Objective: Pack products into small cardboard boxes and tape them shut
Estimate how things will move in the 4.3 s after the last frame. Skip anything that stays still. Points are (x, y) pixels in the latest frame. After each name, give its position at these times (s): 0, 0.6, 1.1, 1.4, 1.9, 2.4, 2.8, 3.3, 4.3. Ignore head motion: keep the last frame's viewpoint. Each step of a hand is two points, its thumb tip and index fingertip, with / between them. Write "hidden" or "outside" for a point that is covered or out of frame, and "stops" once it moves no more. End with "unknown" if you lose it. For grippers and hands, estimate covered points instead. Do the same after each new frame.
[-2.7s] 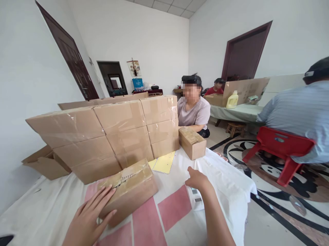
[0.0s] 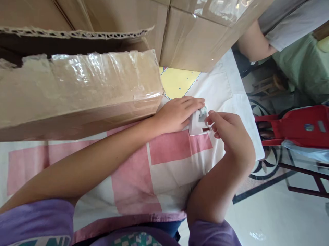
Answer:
left hand: (185, 115)/(206, 107) (189, 115)/(207, 113) (196, 125)/(200, 126) (196, 119)/(202, 123) (201, 113)/(206, 114) (206, 107)/(204, 114) (205, 112)/(201, 116) (200, 122)/(204, 119) (201, 121)/(205, 118)
right hand: (210, 112)/(207, 125) (209, 117)/(208, 123) (210, 117)/(209, 123) (211, 117)/(210, 122) (217, 119)/(211, 124) (218, 121)/(219, 130) (218, 117)/(215, 125) (222, 113)/(217, 118) (216, 113)/(212, 116)

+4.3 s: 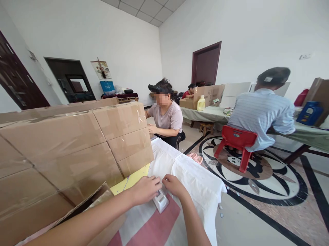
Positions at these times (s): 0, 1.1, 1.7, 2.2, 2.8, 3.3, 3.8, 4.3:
left hand: (157, 194)/(157, 190) (156, 190)/(152, 196) (155, 187)/(150, 194) (157, 191)/(153, 196) (156, 195)/(155, 192) (155, 189)/(154, 188) (152, 190)/(154, 188) (153, 191)/(152, 185)
right hand: (164, 181)/(163, 184) (163, 181)/(162, 185) (164, 182)/(162, 186) (164, 183)/(161, 185) (162, 182)/(162, 186) (160, 180)/(163, 185) (159, 191)/(155, 189) (159, 185)/(155, 190)

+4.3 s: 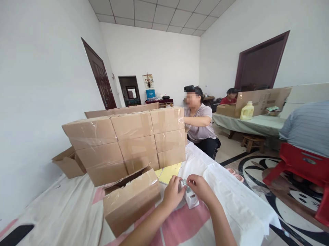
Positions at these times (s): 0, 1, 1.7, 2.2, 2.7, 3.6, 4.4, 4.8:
strip of clear tape: hidden hidden hidden hidden hidden (194, 208) (198, 213) (190, 221)
left hand: (184, 187)/(184, 181) (189, 193)/(189, 184) (187, 193)/(187, 184) (188, 194)/(187, 184) (188, 194)/(187, 185) (188, 194)/(187, 185) (185, 195)/(184, 185) (184, 204)/(187, 206)
right hand: (191, 183)/(187, 186) (197, 195)/(197, 202) (196, 201)/(195, 206) (198, 204)/(194, 207) (195, 206)/(195, 210) (197, 214)/(195, 213) (203, 224)/(199, 227) (198, 243)/(193, 241)

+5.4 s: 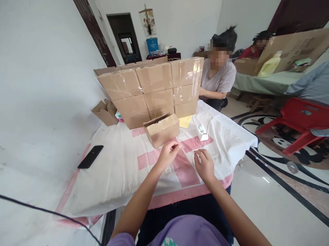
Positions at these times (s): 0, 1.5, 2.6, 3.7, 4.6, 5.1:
small taped cardboard box: (162, 130) (159, 132) (160, 132) (158, 134) stops
strip of clear tape: (188, 148) (158, 125) (158, 126) (157, 126) (156, 127) (155, 127)
left hand: (181, 146)/(181, 150) (150, 128)/(147, 132) (149, 131)/(146, 134) (150, 126)/(147, 126) (150, 127)/(147, 126) (148, 129)/(146, 127)
right hand: (195, 154)/(192, 152) (168, 125)/(165, 123) stops

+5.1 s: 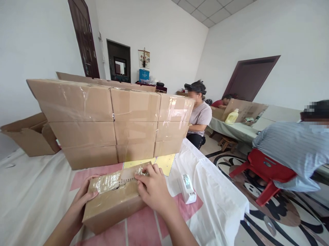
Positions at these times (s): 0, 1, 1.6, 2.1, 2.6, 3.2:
small taped cardboard box: (117, 196) (119, 196) (120, 199) (210, 165) (193, 145) (193, 145)
pink and blue wipes pack: hidden (56, 142) (56, 142) (56, 142) (56, 142) (57, 134)
left hand: (101, 186)/(100, 179) (100, 192)/(101, 181) (88, 197)/(94, 177) (77, 196)/(75, 188) (95, 189)/(93, 193) (38, 143)/(17, 143)
right hand: (140, 182)/(133, 177) (141, 182)/(133, 177) (145, 205)/(147, 165) (233, 192)/(244, 178) (188, 145)/(206, 138) (49, 150)/(54, 141)

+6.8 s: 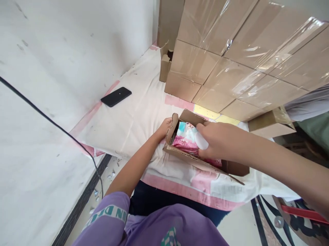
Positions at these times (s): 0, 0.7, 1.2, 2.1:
pink and blue wipes pack: (191, 140) (182, 141) (197, 148) hidden
left hand: (178, 120)/(178, 125) (180, 120)/(176, 127) (185, 127)/(187, 122) (180, 132)/(180, 132)
right hand: (198, 151)/(201, 138) (190, 153)/(190, 147) (275, 162)/(265, 145) (229, 157)/(244, 146)

